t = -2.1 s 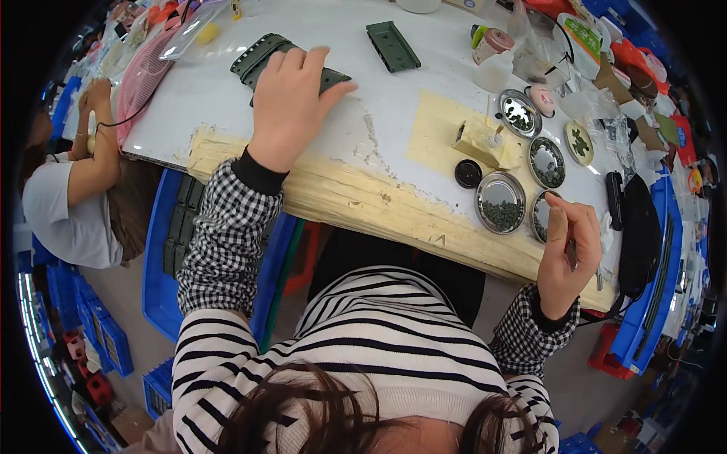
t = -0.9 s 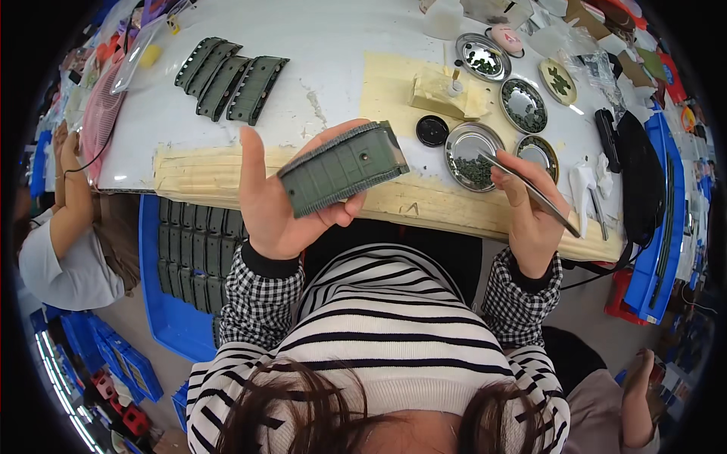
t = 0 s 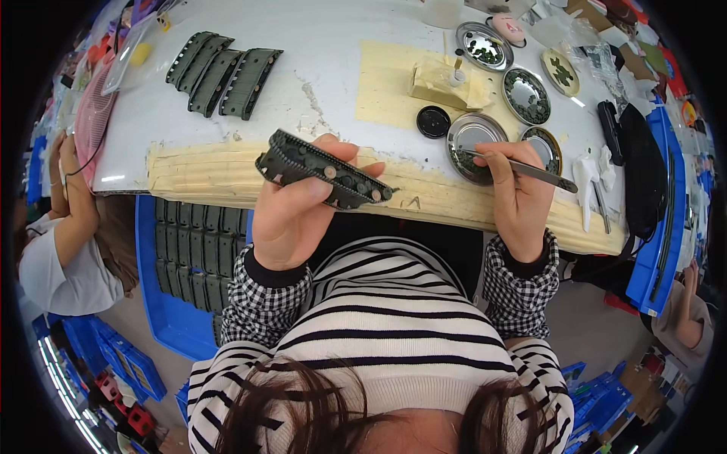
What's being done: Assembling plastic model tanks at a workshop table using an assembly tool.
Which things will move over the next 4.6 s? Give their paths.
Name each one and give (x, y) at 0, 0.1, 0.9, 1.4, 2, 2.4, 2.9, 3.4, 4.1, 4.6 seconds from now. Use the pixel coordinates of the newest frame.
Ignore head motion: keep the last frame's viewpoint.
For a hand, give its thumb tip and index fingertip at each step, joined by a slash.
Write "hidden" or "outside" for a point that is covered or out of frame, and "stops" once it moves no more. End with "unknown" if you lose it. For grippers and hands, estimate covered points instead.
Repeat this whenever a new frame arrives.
green model tank hull: (325, 173) (333, 176) (376, 170) (395, 184) (401, 188) (403, 188) (405, 189) (400, 192) (405, 195) (365, 161)
metal tweezers: (521, 169) (521, 169) (531, 180) (480, 226) (490, 212) (482, 218) (481, 220) (503, 179) (491, 181) (507, 132)
left hand: (315, 184)/(348, 144) (318, 173)/(356, 142) (346, 138)/(377, 122) (395, 156)/(406, 182) (378, 147)/(410, 172) (379, 146)/(413, 168) (380, 150)/(415, 169) (381, 147)/(409, 179) (390, 152)/(413, 178) (375, 163)/(349, 96)
right hand: (486, 154)/(482, 148) (486, 153)/(481, 148) (493, 157)/(487, 150) (427, 212)/(422, 177) (434, 207)/(431, 173) (423, 219)/(425, 173) (421, 220)/(423, 175) (480, 168)/(450, 160) (463, 172)/(437, 160) (475, 117)/(462, 118)

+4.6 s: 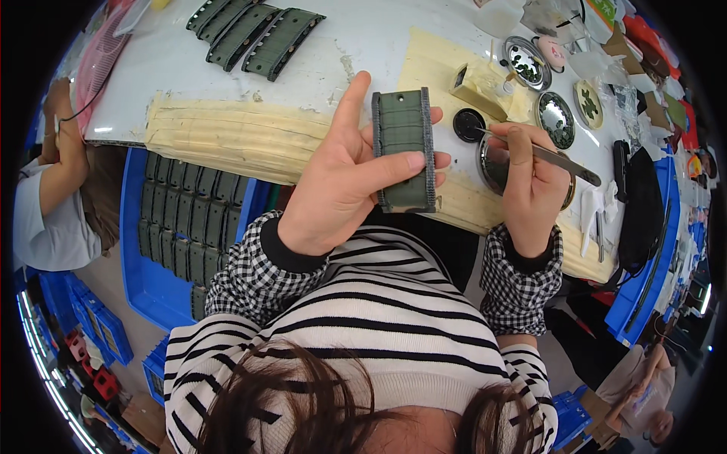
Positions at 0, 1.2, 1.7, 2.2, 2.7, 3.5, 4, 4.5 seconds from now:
green model tank hull: (403, 151) (387, 142) (387, 141) (385, 141) (383, 144) (376, 143) (375, 144) (384, 146)
metal tweezers: (540, 152) (526, 221) (521, 231) (514, 234) (497, 244) (480, 251) (489, 249) (548, 197)
left hand: (415, 155)/(391, 80) (391, 119)/(403, 107) (394, 121)/(404, 107) (394, 122)/(403, 105) (386, 123)/(395, 104) (375, 126)/(382, 102) (372, 124)/(381, 103) (402, 152)/(409, 116)
right hand: (513, 131)/(498, 128) (485, 204)/(469, 184) (478, 203)/(467, 185) (461, 203)/(463, 188) (450, 225)/(458, 194) (445, 209)/(454, 184) (452, 222)/(455, 188) (521, 175)/(516, 166)

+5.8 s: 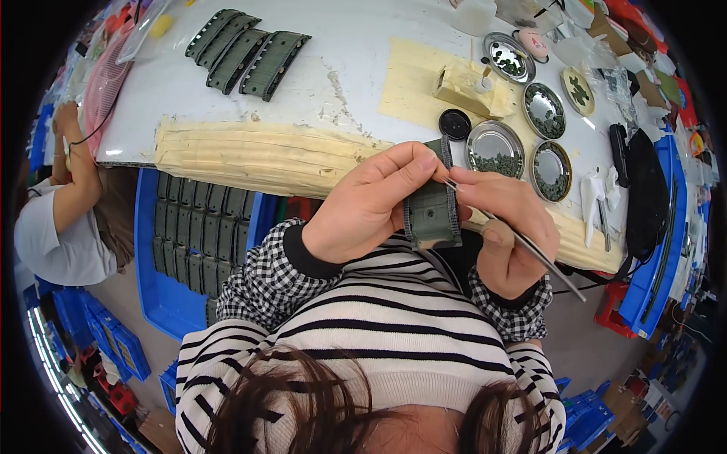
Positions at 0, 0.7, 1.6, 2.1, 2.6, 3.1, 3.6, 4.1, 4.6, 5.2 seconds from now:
green model tank hull: (431, 196) (428, 196) (392, 148) (399, 142) (397, 143) (397, 143) (399, 144) (400, 145) (389, 100) (426, 137)
metal tweezers: (517, 236) (503, 243) (523, 148) (501, 223) (497, 223) (492, 236) (485, 248) (480, 251) (551, 217) (498, 206)
left hand: (421, 152)/(440, 175) (418, 152)/(442, 176) (378, 134)/(385, 89) stops
right hand: (459, 221)/(465, 188) (440, 233)/(453, 191) (491, 129)/(480, 127) (454, 206)/(443, 187) (444, 207)/(439, 186) (433, 218)/(434, 192) (426, 229)/(431, 196) (425, 233)/(431, 198) (561, 235)/(532, 171) (457, 167)/(485, 127)

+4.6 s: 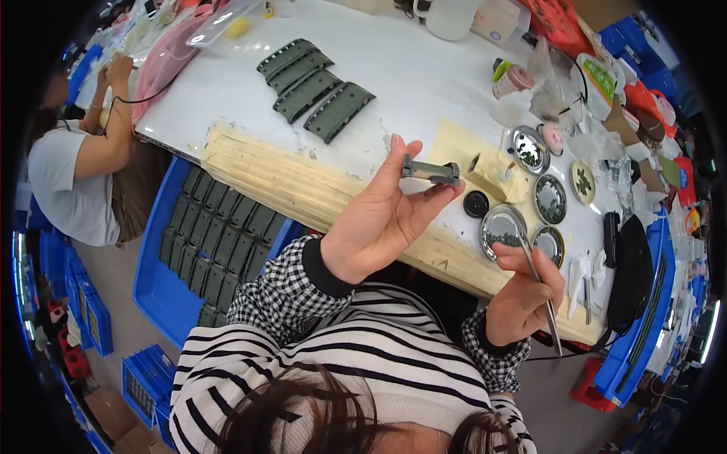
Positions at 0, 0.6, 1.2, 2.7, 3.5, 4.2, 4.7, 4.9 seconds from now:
green model tank hull: (429, 173) (455, 211) (427, 301) (436, 247) (441, 246) (440, 250) (437, 250) (432, 249)
metal tweezers: (540, 284) (500, 272) (516, 322) (487, 294) (498, 296) (464, 306) (550, 259) (549, 255)
left hand: (389, 139)/(426, 147) (418, 171)/(464, 187) (413, 315)/(448, 291) (447, 253)/(444, 260) (440, 258)/(435, 182) (433, 260)/(450, 207) (442, 255)/(447, 204) (435, 255)/(440, 201)
right hand: (545, 298)/(530, 247) (473, 238)/(502, 211) (483, 292)/(484, 264) (457, 262)/(467, 255) (481, 243)/(492, 235) (476, 266)/(476, 236) (541, 247)/(544, 240) (543, 253)/(543, 240)

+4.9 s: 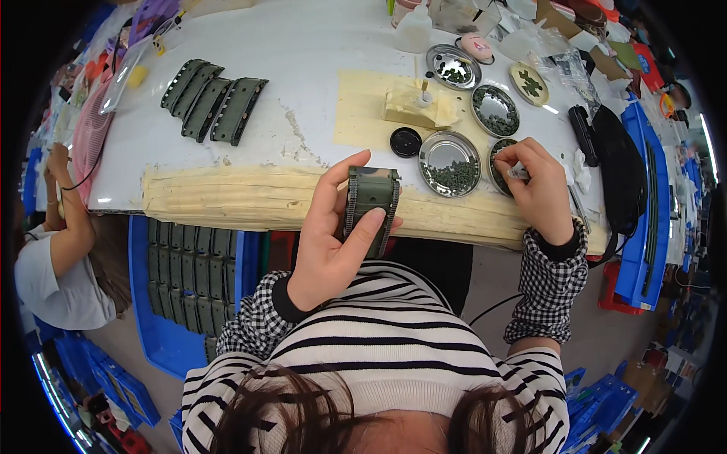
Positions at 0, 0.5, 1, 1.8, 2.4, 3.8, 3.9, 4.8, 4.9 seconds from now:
green model tank hull: (371, 209) (367, 207) (369, 205) (378, 216) (381, 217) (389, 221) (388, 222) (378, 206) (369, 209)
metal tweezers: (518, 173) (537, 216) (433, 279) (435, 244) (425, 261) (436, 256) (430, 260) (519, 173) (502, 135)
left hand: (377, 214)/(364, 155) (381, 207)/(399, 194) (384, 210)/(394, 209) (382, 229)/(380, 162) (384, 231)/(376, 159) (383, 238)/(387, 171) (382, 239)/(386, 172) (380, 219)/(379, 160) (372, 213)/(369, 156)
right hand: (510, 173)/(505, 159) (497, 176)/(496, 159) (401, 216)/(401, 208) (395, 192)/(396, 181) (403, 207)/(392, 187) (411, 209)/(402, 188) (413, 210)/(402, 191) (471, 130)/(466, 105) (467, 111)/(459, 87)

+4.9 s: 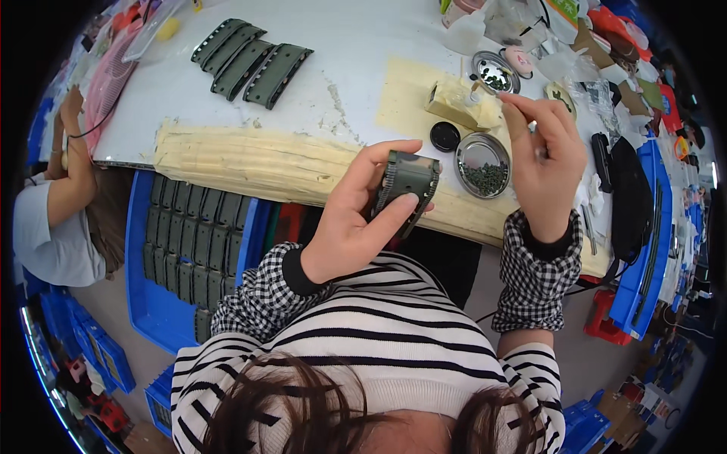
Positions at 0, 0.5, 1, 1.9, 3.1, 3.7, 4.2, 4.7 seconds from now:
green model tank hull: (406, 195) (387, 199) (391, 216) (385, 184) (397, 177) (396, 185) (418, 205) (419, 208)
metal tweezers: (541, 148) (566, 156) (531, 185) (551, 166) (515, 123) (528, 165) (506, 217) (510, 208)
thin glue applicator needle: (475, 86) (503, 89) (455, 159) (500, 100) (486, 98) (480, 94) (489, 92) (489, 92)
left hand: (409, 200)/(413, 143) (390, 191)/(407, 147) (384, 184)/(429, 159) (402, 201)/(409, 140) (376, 196)/(399, 144) (367, 197)/(401, 151) (389, 211)/(425, 168) (391, 217)/(426, 172)
right hand: (511, 119)/(510, 95) (523, 94)/(529, 90) (491, 135)/(471, 137) (518, 104)/(519, 100) (503, 101)/(503, 91) (492, 124)/(491, 98) (462, 215)/(468, 170) (453, 200)/(451, 178)

